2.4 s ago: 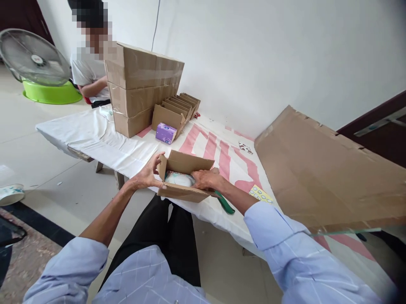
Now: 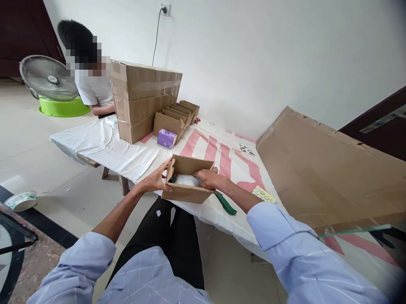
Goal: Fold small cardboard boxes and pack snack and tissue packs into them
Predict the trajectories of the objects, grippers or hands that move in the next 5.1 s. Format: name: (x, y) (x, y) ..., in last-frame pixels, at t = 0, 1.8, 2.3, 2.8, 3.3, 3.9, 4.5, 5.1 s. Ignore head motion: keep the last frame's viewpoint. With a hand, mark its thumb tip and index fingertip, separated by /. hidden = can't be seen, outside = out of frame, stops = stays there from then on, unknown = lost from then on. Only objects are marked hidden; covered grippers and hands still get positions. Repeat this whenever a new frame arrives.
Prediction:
small open cardboard box: (189, 180) (191, 179) (188, 180) (202, 161) (205, 163) stops
pink and white tissue packs: (187, 180) (187, 184) (198, 172) (223, 189) (194, 204) (177, 179) (170, 178) (178, 157)
left hand: (172, 190)/(172, 155) (173, 192)/(174, 156) (172, 189)/(172, 154) (191, 171)/(189, 143) (179, 209)/(191, 180) (170, 176)/(168, 171) (166, 169)/(163, 173) (166, 145)/(168, 149)
right hand: (202, 186)/(195, 184) (199, 191)/(189, 179) (207, 177)/(198, 165) (231, 195)/(230, 179) (203, 207)/(201, 195) (190, 184)/(186, 175) (183, 175)/(178, 175) (198, 159)/(188, 152)

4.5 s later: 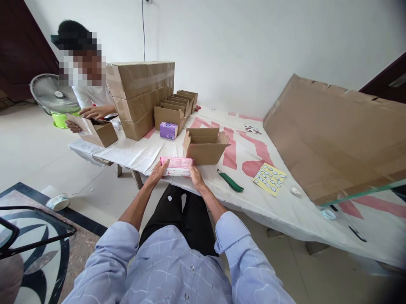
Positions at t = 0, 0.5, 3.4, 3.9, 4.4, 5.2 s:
small open cardboard box: (206, 147) (206, 147) hidden (173, 114) stops
pink and white tissue packs: (176, 166) (179, 145) (170, 162) (172, 152) (167, 150) (165, 149)
left hand: (171, 158)/(169, 163) (165, 135)/(169, 139) (163, 169)/(165, 155) (163, 155)/(169, 144) (158, 152)/(162, 143) (167, 157)/(155, 145)
right hand: (188, 162)/(183, 163) (197, 143)/(189, 139) unknown

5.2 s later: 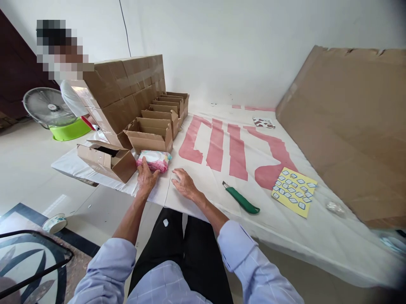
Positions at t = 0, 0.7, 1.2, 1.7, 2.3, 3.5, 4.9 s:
pink and white tissue packs: (154, 160) (163, 140) (167, 135) stops
small white sticker: (166, 223) (166, 223) (166, 223) (166, 223) (163, 221) (173, 233) hidden
left hand: (159, 170)/(143, 157) (166, 146)/(155, 136) (168, 142)/(161, 132) (152, 215)/(153, 214) (164, 223)/(164, 219) (172, 233)/(171, 232) (202, 244)/(197, 242)
right hand: (172, 180)/(168, 172) (188, 185)/(184, 183) (188, 184)/(184, 184) (174, 222)/(169, 223) (170, 232)/(167, 231) (172, 233)/(173, 232) (288, 208)/(282, 211)

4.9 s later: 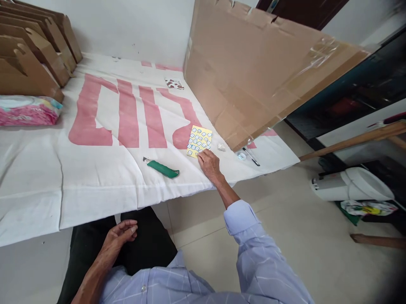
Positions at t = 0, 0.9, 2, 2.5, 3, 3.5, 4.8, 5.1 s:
yellow sticker sheet: (200, 141) (200, 141) (200, 153) (201, 155) (201, 155) (201, 161) (208, 165) (211, 169)
left hand: (137, 226)/(137, 223) (138, 225)/(139, 221) (162, 238)/(161, 231) (174, 231)/(173, 224) (175, 232)/(173, 225) (176, 233)/(175, 226) stops
right hand: (199, 155)/(196, 159) (198, 158)/(195, 160) (200, 173)/(196, 173) (202, 174)/(196, 172) (201, 175)/(197, 175) (216, 178)/(218, 180) (214, 182)/(216, 191) (212, 187)/(214, 192)

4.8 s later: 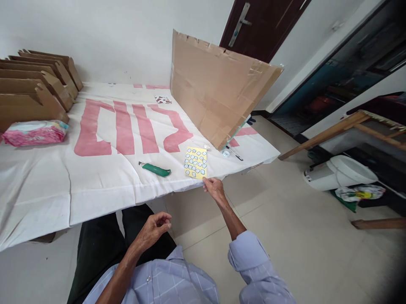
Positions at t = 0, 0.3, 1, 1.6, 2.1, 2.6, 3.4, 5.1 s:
yellow sticker sheet: (195, 163) (198, 166) (195, 173) (173, 185) (151, 190) (120, 207) outside hidden
left hand: (172, 224)/(171, 221) (173, 224)/(172, 220) (180, 215)/(178, 210) (163, 196)/(166, 201) (144, 202)/(148, 208) (110, 220)/(118, 226) outside unknown
right hand: (203, 177)/(205, 185) (201, 182)/(203, 186) (197, 191)/(199, 195) (182, 205)/(185, 209) (162, 211)/(168, 210) (135, 222)/(144, 216) outside outside

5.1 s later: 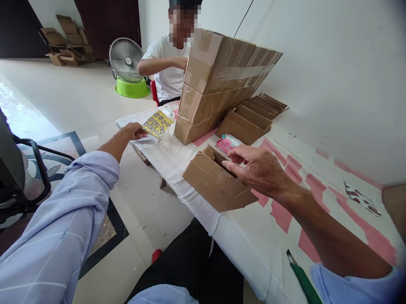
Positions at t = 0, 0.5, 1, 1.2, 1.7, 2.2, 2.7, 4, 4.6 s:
yellow sticker sheet: hidden (166, 123) (166, 126) (166, 126) (165, 126) (166, 126) (167, 124) (168, 126) (165, 134)
right hand: (224, 160)/(230, 164) (232, 170)/(234, 174) (237, 173)/(238, 177) (231, 161)/(232, 165) (181, 120)/(177, 118) (180, 122)/(183, 116) (182, 114)/(182, 115) (277, 238)/(275, 226) (298, 293)/(294, 274)

